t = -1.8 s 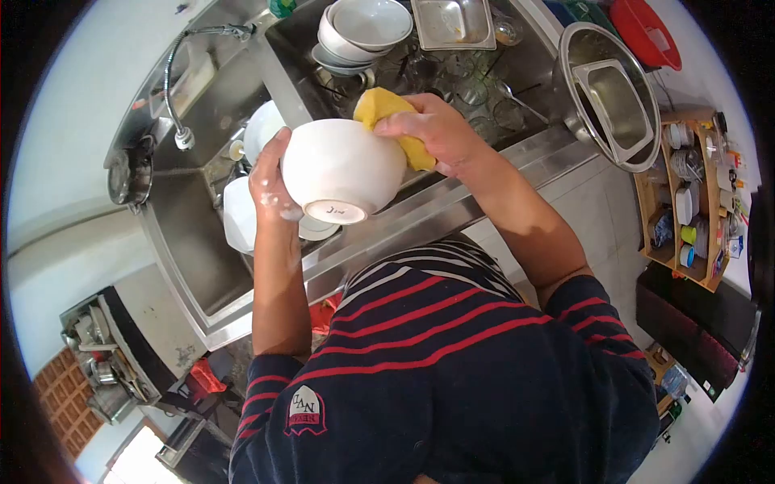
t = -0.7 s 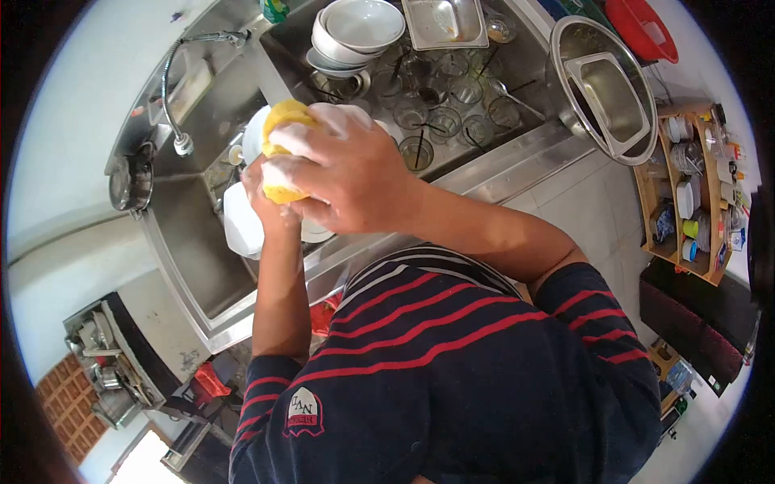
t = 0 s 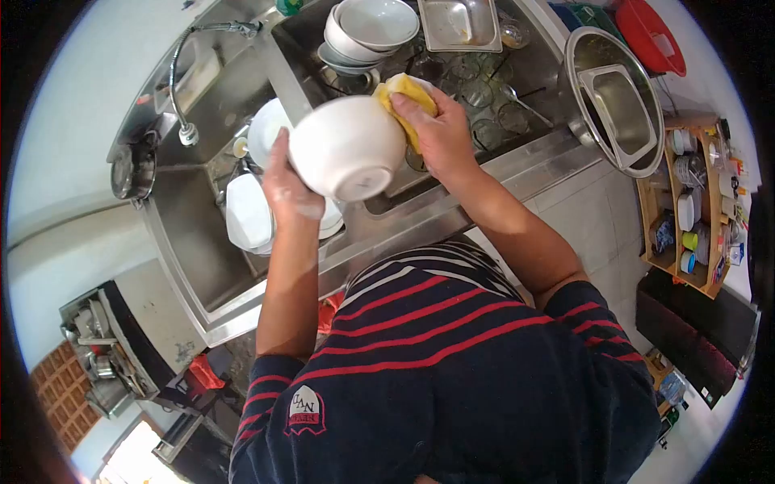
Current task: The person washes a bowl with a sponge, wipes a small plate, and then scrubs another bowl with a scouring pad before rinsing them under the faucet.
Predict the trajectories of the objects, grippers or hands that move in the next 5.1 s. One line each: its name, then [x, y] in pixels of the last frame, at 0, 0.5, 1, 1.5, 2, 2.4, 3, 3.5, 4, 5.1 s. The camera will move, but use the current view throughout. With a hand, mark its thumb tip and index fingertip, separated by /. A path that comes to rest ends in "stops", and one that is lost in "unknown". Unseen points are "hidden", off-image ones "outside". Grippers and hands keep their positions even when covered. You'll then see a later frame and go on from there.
plain white bowl: [346, 148] [325, 133] [335, 120] [346, 109] [346, 118] [343, 134] [348, 128] [346, 112] [329, 135] [313, 145]
yellow sponge: [407, 104] [346, 126] [356, 115] [339, 122] [404, 83] [332, 113] [408, 97] [312, 140] [381, 98] [277, 199]
left hand: [278, 130]/[306, 118] [274, 122]/[301, 113] [279, 124]/[304, 102] [285, 119]/[317, 102] [267, 116]/[307, 96] [281, 115]/[307, 127] [289, 138]/[312, 114] [278, 116]/[296, 111] [269, 126]/[294, 119] [243, 166]/[282, 177]
right hand: [400, 89]/[392, 82] [350, 160]/[334, 129] [359, 151]/[351, 116] [349, 161]/[329, 143] [404, 91]/[405, 66] [330, 140]/[321, 108] [401, 89]/[395, 79] [340, 173]/[309, 152] [421, 71]/[414, 56] [291, 200]/[253, 162]

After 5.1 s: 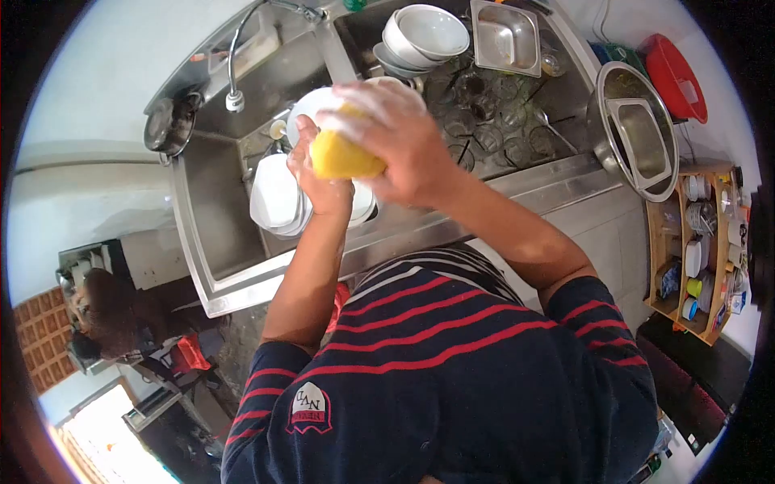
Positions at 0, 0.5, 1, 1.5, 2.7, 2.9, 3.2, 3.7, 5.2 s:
plain white bowl: [378, 115] [282, 164] [241, 168] [228, 183] [256, 192] [306, 196] [348, 195] hidden [343, 198]
yellow sponge: [343, 148] [282, 124] [218, 182] [207, 222] [328, 158] [340, 162] [332, 167] hidden [452, 112]
left hand: [311, 117]/[340, 140] [204, 169]/[242, 152] [190, 183]/[208, 162] [185, 194]/[203, 175] [238, 185]/[250, 186] [309, 217]/[308, 207] [331, 217]/[332, 214] [334, 234]/[338, 226] [427, 20]/[420, 9]
right hand: [353, 154]/[333, 106] [269, 131]/[276, 106] [210, 180]/[215, 153] [219, 231]/[197, 218] [320, 151]/[325, 140] [334, 156]/[340, 146] [331, 159]/[338, 148] [148, 115]/[162, 102] [454, 101]/[450, 97]

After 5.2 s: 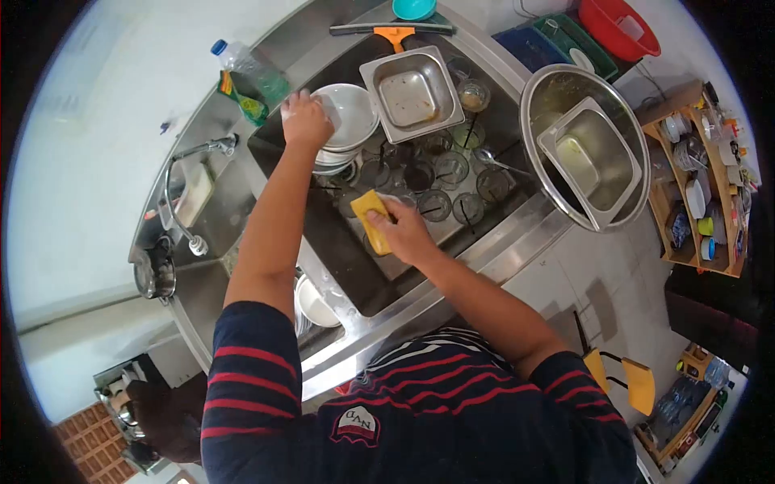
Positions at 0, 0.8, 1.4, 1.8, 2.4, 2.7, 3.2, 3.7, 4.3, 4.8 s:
yellow sponge: [373, 220] [371, 220] [376, 215] [376, 212] [376, 212] [375, 212] [379, 215] [260, 302] [248, 330] [251, 332]
white bowl with rooster pattern: [344, 115] [343, 117] [342, 113] [331, 116] [345, 113] [345, 113] [280, 167] [258, 299] [243, 324] [254, 315]
left hand: [326, 111]/[315, 101] [326, 115]/[311, 107] [307, 109]/[295, 102] [318, 106]/[308, 104] [332, 104]/[315, 89] [332, 103]/[322, 89] [253, 193]/[256, 182] [224, 318]/[237, 303] [209, 334]/[223, 319] [224, 324]/[233, 312]
right hand: [370, 211]/[369, 201] [369, 207]/[365, 201] [371, 204]/[369, 195] [372, 201]/[368, 194] [372, 199]/[368, 193] [370, 198]/[367, 193] [370, 201]/[367, 198] [258, 304]/[251, 279] [255, 334]/[251, 324] [246, 331]/[247, 318]

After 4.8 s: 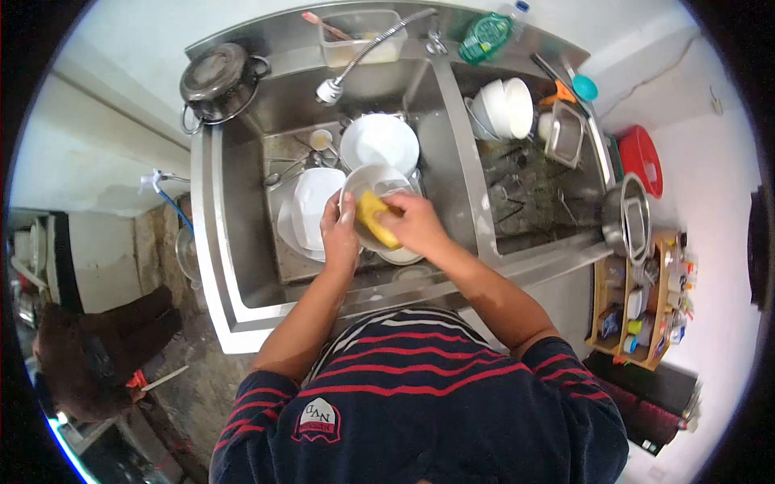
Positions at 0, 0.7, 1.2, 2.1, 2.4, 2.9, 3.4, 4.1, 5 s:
yellow sponge: [377, 219] [358, 95] [348, 17] [372, 198] [379, 235] [373, 228] [387, 230] [372, 239] [376, 231]
white bowl with rooster pattern: [378, 203] [343, 192] [341, 186] [394, 216] [382, 206] [394, 208] [376, 204] [382, 211] [387, 206]
left hand: [348, 190]/[348, 186] [322, 179]/[320, 178] [308, 176]/[315, 177] [352, 191]/[368, 186] [345, 186]/[358, 183] [351, 189]/[364, 186] [336, 186]/[347, 178] [347, 185]/[357, 186] [360, 204]/[367, 194]
right hand: [378, 213]/[380, 200] [367, 39]/[369, 32] [346, 11]/[352, 3] [383, 212]/[373, 200] [391, 240]/[389, 224] [375, 228]/[373, 211] [393, 235]/[385, 218] [367, 255]/[372, 233] [391, 251]/[381, 230]

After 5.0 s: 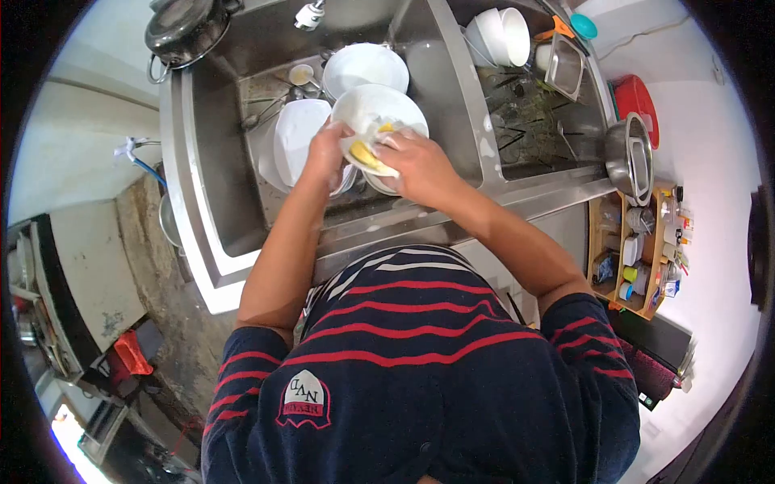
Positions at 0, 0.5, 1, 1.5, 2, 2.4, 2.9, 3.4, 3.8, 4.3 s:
yellow sponge: [369, 151] [426, 117] [424, 68] [417, 82] [369, 121] [408, 124] [380, 115] [380, 104] [381, 108] [382, 114]
white bowl with rooster pattern: [379, 126] [385, 142] [383, 110] [386, 122] [379, 112] [377, 126] [372, 109] [383, 132] [398, 110] [382, 130]
left hand: [349, 125]/[356, 115] [327, 95]/[379, 102] [358, 113]/[367, 101] [370, 118]/[375, 111] [375, 130]/[377, 116] [362, 120]/[363, 109] [369, 129]/[370, 110] [383, 140]/[383, 126] [388, 142]/[388, 121] [380, 144]/[381, 126]
right hand: [387, 173]/[375, 150] [423, 154]/[407, 121] [421, 68]/[425, 53] [412, 94]/[421, 77] [373, 144]/[354, 117] [405, 143]/[414, 116] [372, 131]/[374, 98] [369, 129]/[363, 109] [429, 91]/[405, 88] [386, 118]/[385, 95]

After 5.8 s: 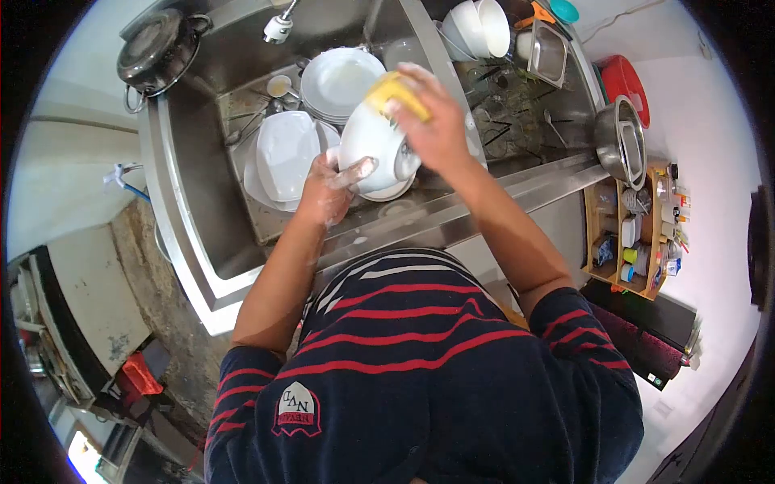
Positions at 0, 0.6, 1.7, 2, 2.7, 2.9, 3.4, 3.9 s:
yellow sponge: [397, 97] [416, 136] [349, 115] [417, 120] [366, 145] [417, 95] [378, 107] [410, 125]
white bowl with rooster pattern: [379, 143] [366, 142] [372, 153] [370, 126] [372, 130] [373, 137] [372, 145] [360, 117]
left hand: [372, 162]/[372, 148] [346, 139]/[348, 126] [362, 159]/[365, 144] [349, 147]/[349, 131] [351, 156]/[357, 136] [360, 150]/[362, 132] [366, 167]/[369, 151] [342, 147]/[342, 122]
right hand: [383, 126]/[379, 98] [410, 155]/[416, 129] [356, 133]/[341, 115] [417, 104]/[396, 103] [387, 157]/[365, 141] [413, 112]/[409, 87] [379, 132]/[370, 109] [413, 108]/[389, 105]

